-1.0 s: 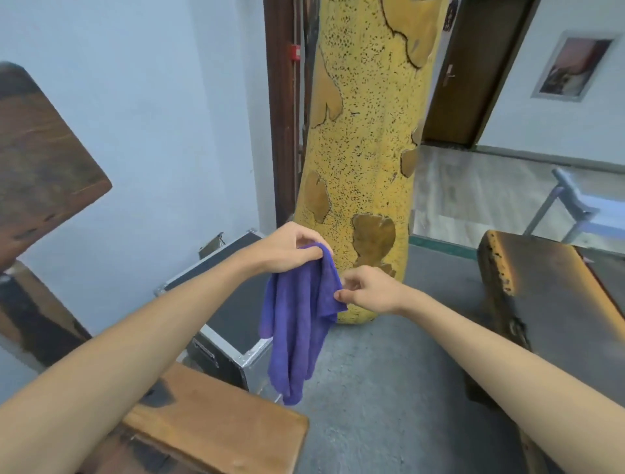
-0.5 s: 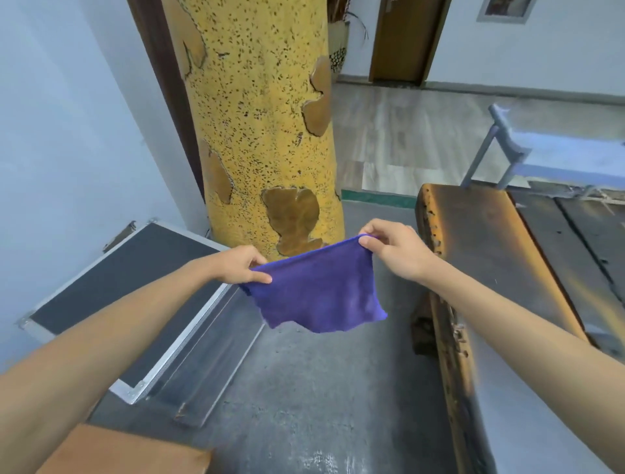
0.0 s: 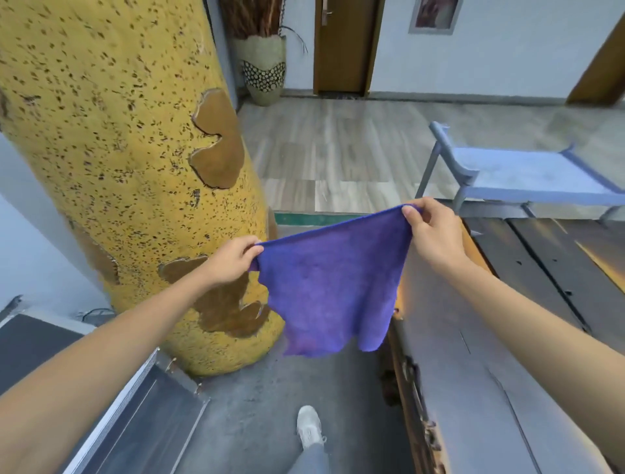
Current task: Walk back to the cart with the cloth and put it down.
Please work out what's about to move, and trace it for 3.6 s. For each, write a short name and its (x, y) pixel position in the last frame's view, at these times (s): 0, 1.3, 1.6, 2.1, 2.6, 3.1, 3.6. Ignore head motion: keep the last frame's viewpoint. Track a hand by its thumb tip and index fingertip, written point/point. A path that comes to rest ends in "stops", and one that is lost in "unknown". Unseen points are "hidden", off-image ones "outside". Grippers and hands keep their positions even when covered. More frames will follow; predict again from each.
purple cloth: (334, 283) (361, 133) (362, 117) (407, 108) (464, 108) (507, 118) (509, 158)
left hand: (257, 250)/(255, 263) (322, 116)/(326, 120) (335, 101)/(335, 104) (396, 87)/(398, 88) (473, 96)/(473, 98) (561, 109)/(561, 113) (573, 160)/(570, 167)
right hand: (407, 209)/(403, 213) (400, 124)/(399, 122) (399, 117)/(396, 115) (429, 111)/(431, 114) (465, 117)/(465, 123) (491, 119)/(493, 121) (485, 167)/(482, 166)

